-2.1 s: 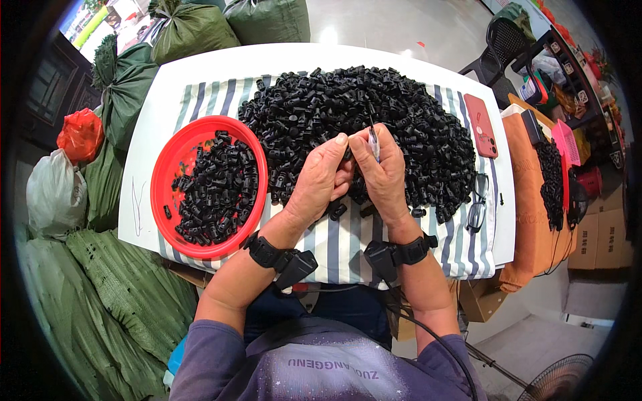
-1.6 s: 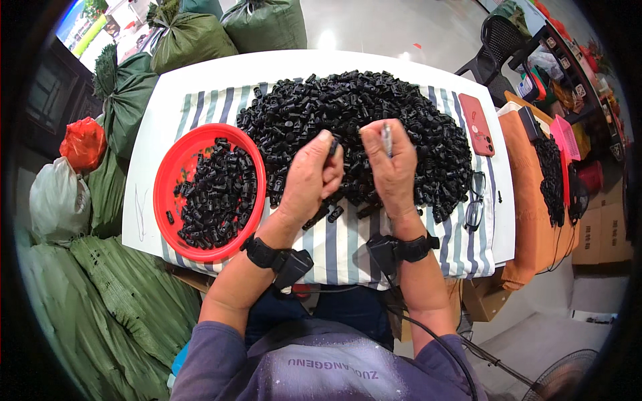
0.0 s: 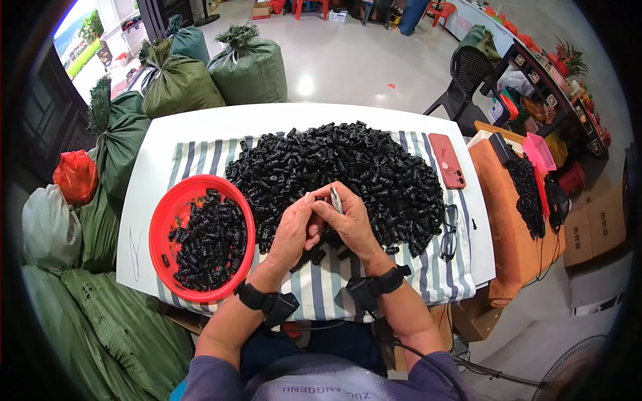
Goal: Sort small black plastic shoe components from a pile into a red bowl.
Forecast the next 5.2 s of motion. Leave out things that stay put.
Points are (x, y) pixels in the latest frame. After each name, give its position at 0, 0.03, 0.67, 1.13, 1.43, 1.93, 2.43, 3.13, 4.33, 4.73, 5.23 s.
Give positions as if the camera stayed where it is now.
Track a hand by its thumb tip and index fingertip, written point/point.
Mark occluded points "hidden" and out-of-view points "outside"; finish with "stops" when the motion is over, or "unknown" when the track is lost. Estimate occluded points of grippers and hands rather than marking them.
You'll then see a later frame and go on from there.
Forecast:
small trimming knife with taped handle: (336, 200) (336, 201) (344, 191) (339, 200) (335, 198) (334, 202) (341, 193) (312, 207) (311, 209) (317, 206) (336, 195)
small black plastic shoe component: (315, 204) (315, 204) (321, 201) (317, 199) (317, 199) (316, 199) (314, 202) (303, 195) (303, 197) (306, 197) (314, 204)
left hand: (306, 194)/(330, 198) (307, 194)/(330, 198) (311, 199)/(323, 216) (307, 193)/(318, 217) (305, 193)/(324, 211) (307, 195)/(331, 194) (304, 192)/(320, 209) (292, 189)/(310, 197) (290, 189)/(310, 193) (295, 190)/(313, 199) (305, 191)/(328, 193)
right hand: (315, 202)/(315, 199) (316, 202)/(315, 199) (324, 193)/(322, 197) (318, 203)/(321, 206) (317, 200)/(319, 202) (315, 201)/(317, 202) (322, 197)/(319, 195) (302, 215)/(307, 184) (299, 215)/(306, 188) (300, 215)/(310, 189) (320, 197)/(317, 200)

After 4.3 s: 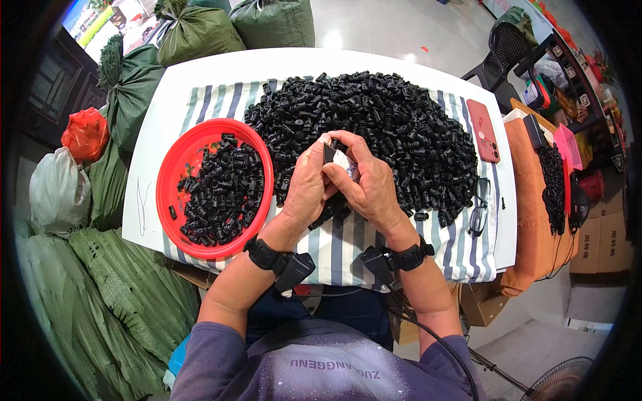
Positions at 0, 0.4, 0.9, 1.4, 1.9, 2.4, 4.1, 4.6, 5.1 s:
small trimming knife with taped handle: (341, 159) (348, 157) (371, 147) (369, 149) (355, 151) (342, 156) (366, 152) (347, 156) (341, 157)
small black plastic shoe component: (332, 145) (336, 146) (345, 154) (345, 149) (336, 145) (332, 143) (344, 148) (334, 145) (332, 144)
left hand: (318, 135)/(340, 142) (324, 137)/(343, 149) (335, 139)/(361, 143) (336, 140)/(362, 143) (325, 135)/(340, 155) (321, 136)/(339, 147) (336, 140)/(358, 152) (323, 136)/(340, 152) (322, 136)/(339, 147)
right hand: (327, 165)/(337, 136) (328, 165)/(341, 137) (352, 147)/(348, 150) (350, 147)/(347, 150) (345, 153)/(349, 131) (330, 163)/(338, 132) (349, 147)/(348, 150) (337, 159)/(344, 130) (331, 164)/(339, 134)

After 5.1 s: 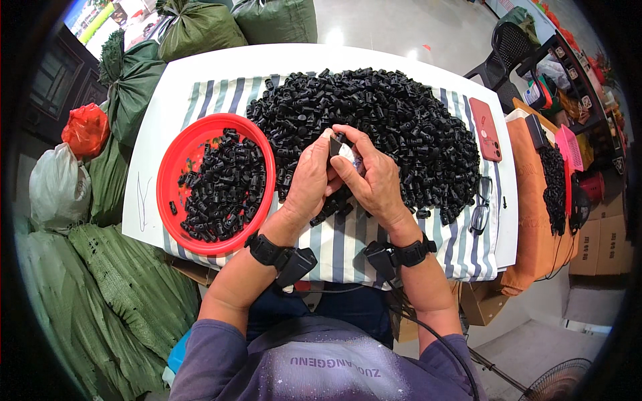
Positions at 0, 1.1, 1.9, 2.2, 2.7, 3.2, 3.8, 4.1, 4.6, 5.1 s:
small trimming knife with taped handle: (345, 152) (347, 154) (372, 145) (374, 143) (372, 146) (364, 148) (347, 153) (353, 152) (381, 135) (341, 144)
small black plastic shoe component: (335, 139) (337, 140) (345, 150) (349, 153) (351, 144) (338, 143) (336, 138) (340, 139) hidden hidden
left hand: (326, 131)/(342, 143) (325, 131)/(344, 142) (340, 136)/(362, 140) (342, 137)/(366, 142) (341, 137)/(366, 141) (330, 132)/(343, 154) (325, 131)/(341, 143) (326, 131)/(343, 148) (268, 132)/(278, 149) (298, 140)/(308, 158)
right hand: (335, 160)/(343, 129) (335, 160)/(344, 131) (352, 144)/(349, 145) (352, 142)/(350, 145) (350, 144)/(350, 146) (348, 149)/(351, 131) (334, 160)/(343, 126) (337, 157)/(348, 127) (372, 138)/(383, 131) (339, 152)/(342, 134)

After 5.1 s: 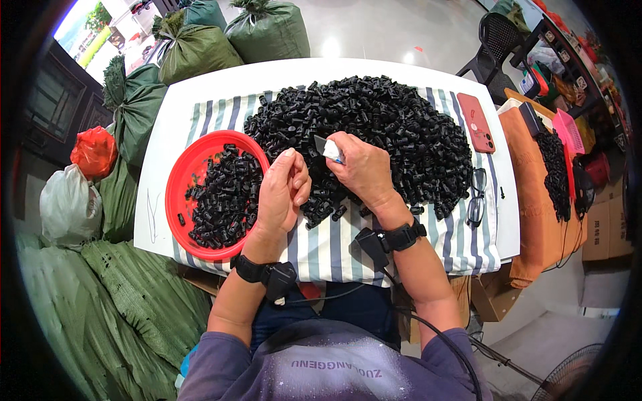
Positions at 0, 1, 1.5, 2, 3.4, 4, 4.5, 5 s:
small trimming knife with taped handle: (331, 150) (331, 157) (324, 170) (314, 180) (355, 146) (362, 143) (363, 144) (360, 136)
left hand: (289, 150)/(299, 165) (273, 168)/(283, 178) (277, 174)/(286, 184) (276, 175)/(284, 180) (284, 139)/(302, 143) (330, 140)/(350, 155) (330, 140)/(345, 161) (322, 137)/(336, 165)
right hand: (330, 158)/(330, 141) (321, 165)/(328, 153) (320, 179)/(327, 168) (318, 188)/(324, 175) (338, 150)/(343, 142) (343, 145)/(339, 145) (345, 142)/(342, 149) (348, 142)/(345, 134)

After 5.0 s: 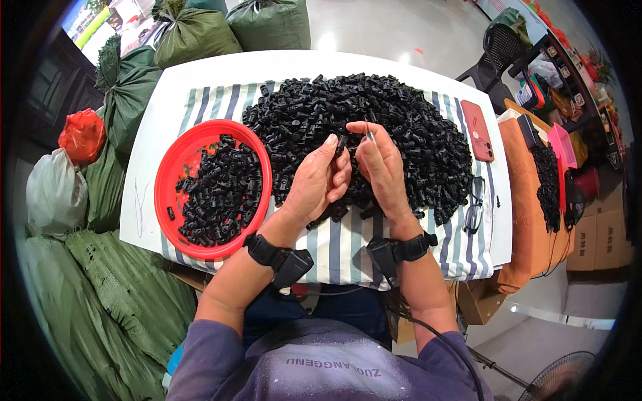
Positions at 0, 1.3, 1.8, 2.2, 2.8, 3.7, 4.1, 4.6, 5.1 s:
small trimming knife with taped handle: (369, 136) (356, 155) (370, 146) (342, 156) (337, 157) (337, 158) (357, 151) (365, 146) (377, 143)
small black plastic shoe component: (341, 145) (338, 149) (345, 158) (330, 144) (327, 143) (328, 143) (338, 147) (342, 152) (348, 151)
left hand: (329, 134)/(341, 164) (328, 136)/(343, 160) (336, 140)/(357, 155) (320, 133)/(334, 152) (319, 132)/(334, 148) (318, 133)/(333, 149) (326, 136)/(342, 157) (334, 140)/(356, 154) (335, 140)/(345, 168)
right hand: (357, 142)/(352, 132) (336, 156)/(345, 151) (351, 146)/(350, 151) (335, 161)/(338, 137) (329, 163)/(336, 135) (328, 165)/(335, 139) (337, 154)/(341, 142) (347, 145)/(347, 149) (358, 138)/(359, 145)

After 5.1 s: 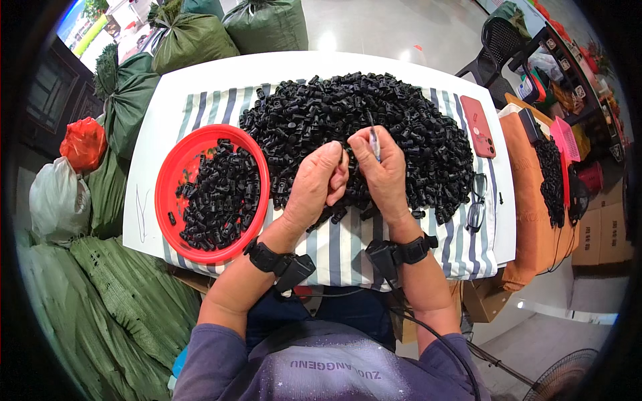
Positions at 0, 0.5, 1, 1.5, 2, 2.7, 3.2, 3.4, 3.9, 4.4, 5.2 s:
small trimming knife with taped handle: (374, 143) (348, 150) (377, 137) (365, 143) (366, 144) (361, 148) (366, 146) (372, 144) (365, 146) stops
small black plastic shoe component: hidden hidden (351, 135) (338, 149) (340, 157) (341, 147) (338, 151) (342, 141) (342, 146) (344, 152) (335, 156)
left hand: (330, 141)/(342, 170) (239, 137)/(259, 139) (317, 131)/(329, 142) (326, 136)/(346, 153) (334, 141)/(356, 148) (332, 136)/(353, 141) (330, 138)/(350, 149) (331, 134)/(342, 151) (331, 140)/(340, 155) (335, 139)/(356, 142) (324, 135)/(338, 166)
right hand: (354, 139)/(356, 145) (348, 158)/(358, 149) (356, 140)/(356, 141) (348, 142)/(342, 146) (345, 146)/(343, 148) (338, 154)/(336, 144) (344, 148)/(340, 144) (350, 144)/(351, 142) (347, 152)/(343, 142) stops

